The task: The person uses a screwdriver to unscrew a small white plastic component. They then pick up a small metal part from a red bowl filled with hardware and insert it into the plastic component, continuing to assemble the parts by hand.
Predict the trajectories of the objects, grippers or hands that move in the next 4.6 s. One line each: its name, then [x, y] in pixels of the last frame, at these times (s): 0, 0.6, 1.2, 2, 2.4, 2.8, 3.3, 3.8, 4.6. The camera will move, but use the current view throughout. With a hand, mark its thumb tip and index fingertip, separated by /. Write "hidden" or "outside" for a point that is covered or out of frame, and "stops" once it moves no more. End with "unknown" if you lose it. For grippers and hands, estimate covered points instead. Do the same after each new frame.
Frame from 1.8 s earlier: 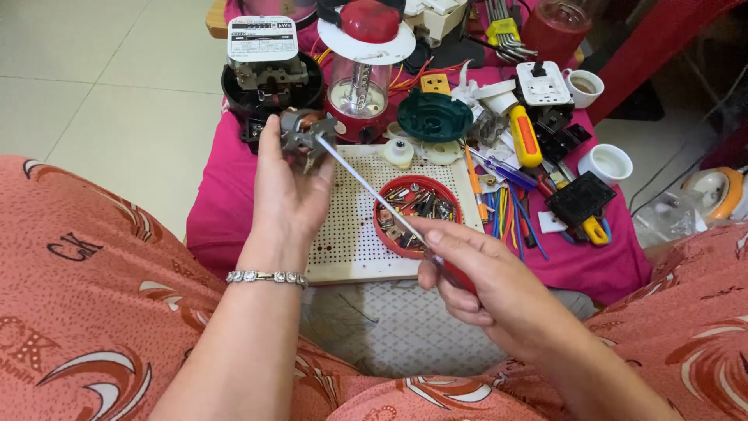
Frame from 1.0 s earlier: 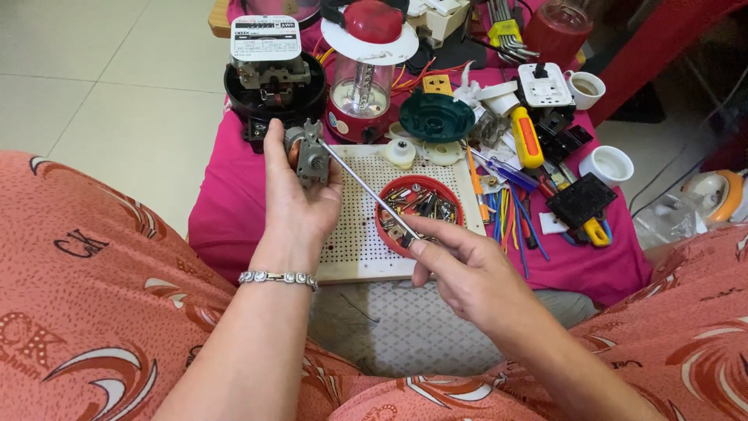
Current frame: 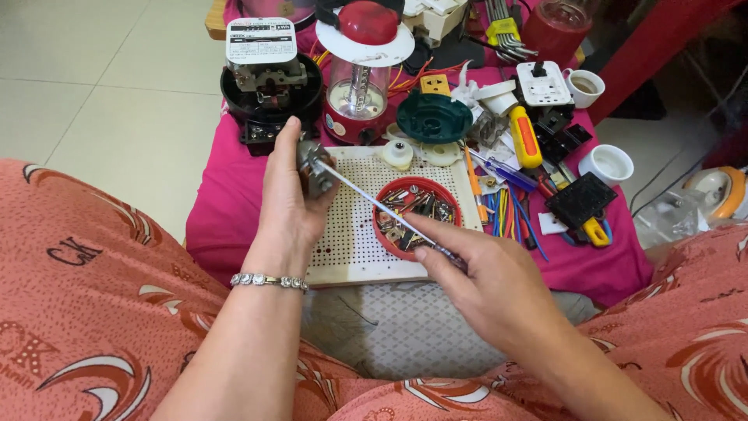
red-handled screwdriver: [404, 223] [393, 247] [389, 240] [385, 236] [381, 236] [377, 241] [380, 247] [462, 194] [450, 156]
small metal electric motor: [314, 168] [311, 163] [309, 159] [306, 163] [309, 161] [308, 158] [313, 159] [296, 153] [345, 162]
left hand: [289, 124]/[303, 133] [291, 126]/[296, 127] [286, 123]/[289, 121] [283, 129]/[284, 128] [285, 126]/[289, 126] [283, 120]/[295, 124] [291, 122]/[303, 125] [262, 123]/[284, 124] [323, 116]/[346, 143]
right hand: [425, 257]/[412, 219] [426, 254]/[389, 247] [433, 243]/[401, 255] [416, 258]/[400, 248] [414, 254]/[384, 228] [418, 249]/[377, 235] [413, 261]/[375, 239] [478, 204]/[449, 198] [455, 191]/[458, 166]

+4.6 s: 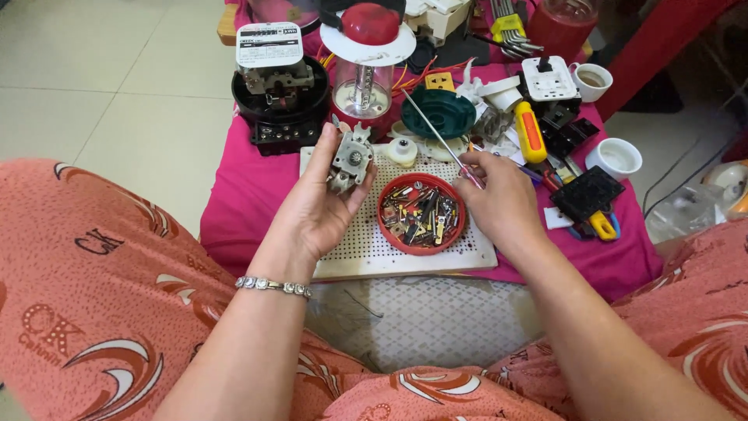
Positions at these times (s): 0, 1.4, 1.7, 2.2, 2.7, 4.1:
red-handled screwdriver: [450, 151] [411, 168] stops
small metal electric motor: [349, 160] [353, 152] [351, 153] [365, 155] [379, 167] [379, 176]
round white plastic mounting plate: [444, 149] [444, 149] [429, 147] [440, 130] [389, 143] [383, 159]
left hand: [327, 116]/[351, 142] [375, 146]/[359, 145] [388, 162]/[365, 154] [391, 176]/[367, 147] [410, 187]/[385, 139] [420, 197]/[395, 147]
right hand: [460, 187]/[463, 162] [464, 154]/[469, 143] [464, 148]/[464, 147] [478, 125]/[479, 131] [445, 145]/[444, 140] [423, 134]/[423, 119]

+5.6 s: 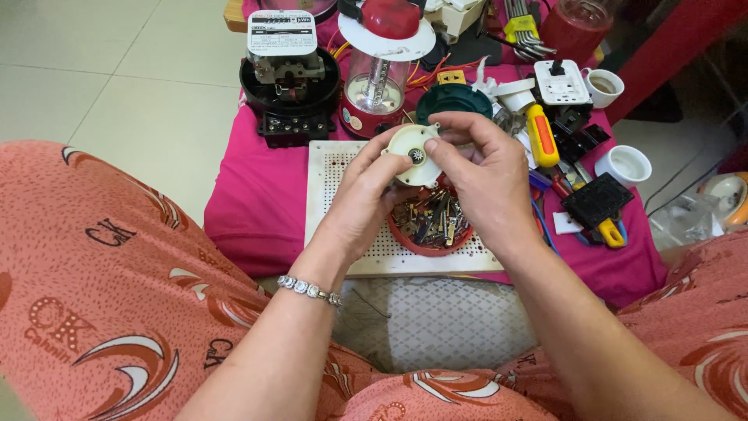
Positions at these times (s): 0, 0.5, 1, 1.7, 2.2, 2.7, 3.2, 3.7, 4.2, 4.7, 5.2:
round white plastic mounting plate: [415, 156] [413, 153] [412, 154] [412, 154] [411, 155] [413, 154] [413, 154] [414, 154] [412, 153] [362, 137] [365, 139]
left hand: [413, 158]/[415, 124] [416, 152]/[415, 122] [415, 150]/[414, 122] [412, 151]/[413, 119] [411, 150]/[410, 117] [412, 149]/[411, 123] [413, 151]/[412, 124] [414, 152]/[413, 123] [413, 149]/[410, 123] [356, 134]/[357, 131] [361, 135]/[357, 145]
right hand: [431, 144]/[436, 120] [429, 143]/[432, 118] [427, 142]/[431, 119] [428, 142]/[430, 120] [426, 144]/[429, 117] [425, 142]/[428, 117] [422, 143]/[426, 121] [422, 142]/[426, 120] [424, 142]/[426, 118] [483, 177]/[481, 165] [468, 186]/[455, 179]

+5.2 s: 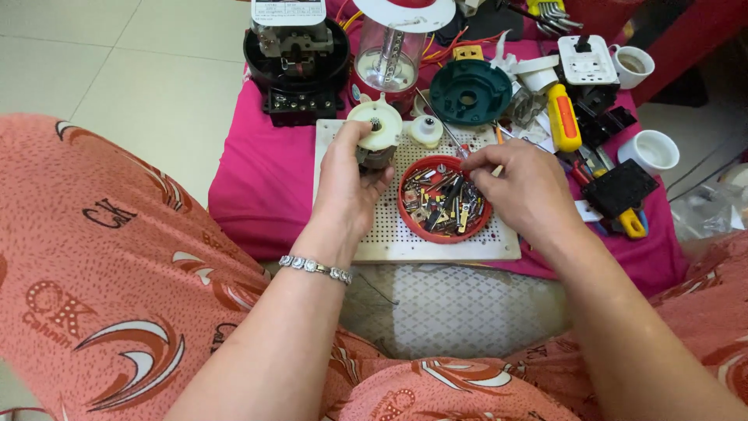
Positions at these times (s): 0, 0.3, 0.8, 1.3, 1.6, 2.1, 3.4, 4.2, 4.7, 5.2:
right hand: [480, 175]/[466, 168] [457, 184]/[443, 182] [454, 187]/[428, 187] [457, 185]/[435, 183] [448, 191]/[420, 188] [460, 182]/[431, 182] [464, 184]/[429, 188] [471, 188]/[436, 198] [473, 184]/[436, 187] [486, 181]/[450, 178]

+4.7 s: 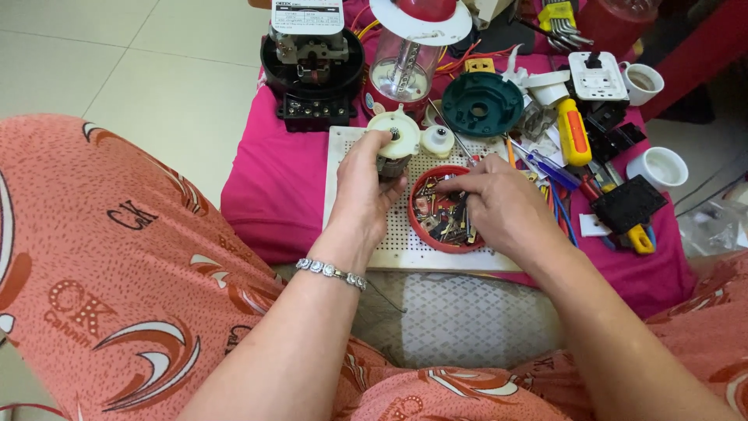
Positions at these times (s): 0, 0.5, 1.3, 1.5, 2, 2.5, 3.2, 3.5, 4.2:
right hand: [482, 194]/[445, 196] [495, 191]/[458, 187] [499, 190]/[464, 183] [507, 184]/[471, 178] [499, 186]/[458, 178] [505, 185]/[476, 188] [505, 189]/[470, 191] [514, 184]/[480, 182] [497, 196]/[460, 190]

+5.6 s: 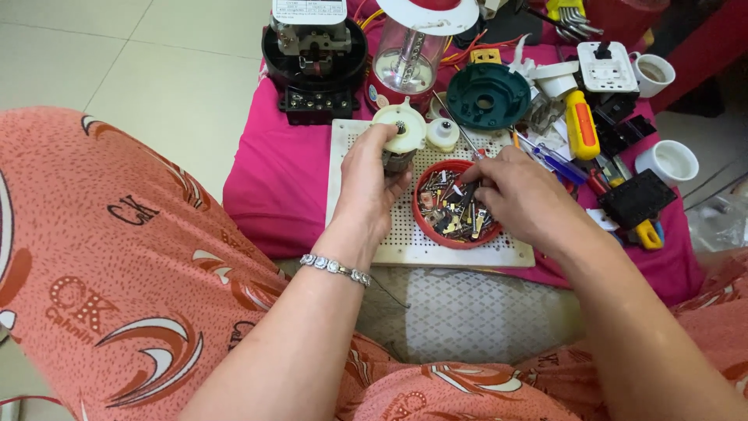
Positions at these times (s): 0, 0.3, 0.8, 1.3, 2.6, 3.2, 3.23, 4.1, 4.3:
small black part: [467, 189] [467, 190] [566, 210] [534, 193] hidden hidden hidden hidden hidden
right hand: [484, 194]/[470, 184] [480, 198]/[474, 189] [568, 214]/[567, 204] [542, 187]/[543, 187] [527, 174]/[529, 166] [519, 161]/[509, 147] [518, 161]/[508, 146] [508, 162]/[496, 151] [508, 161]/[495, 150]

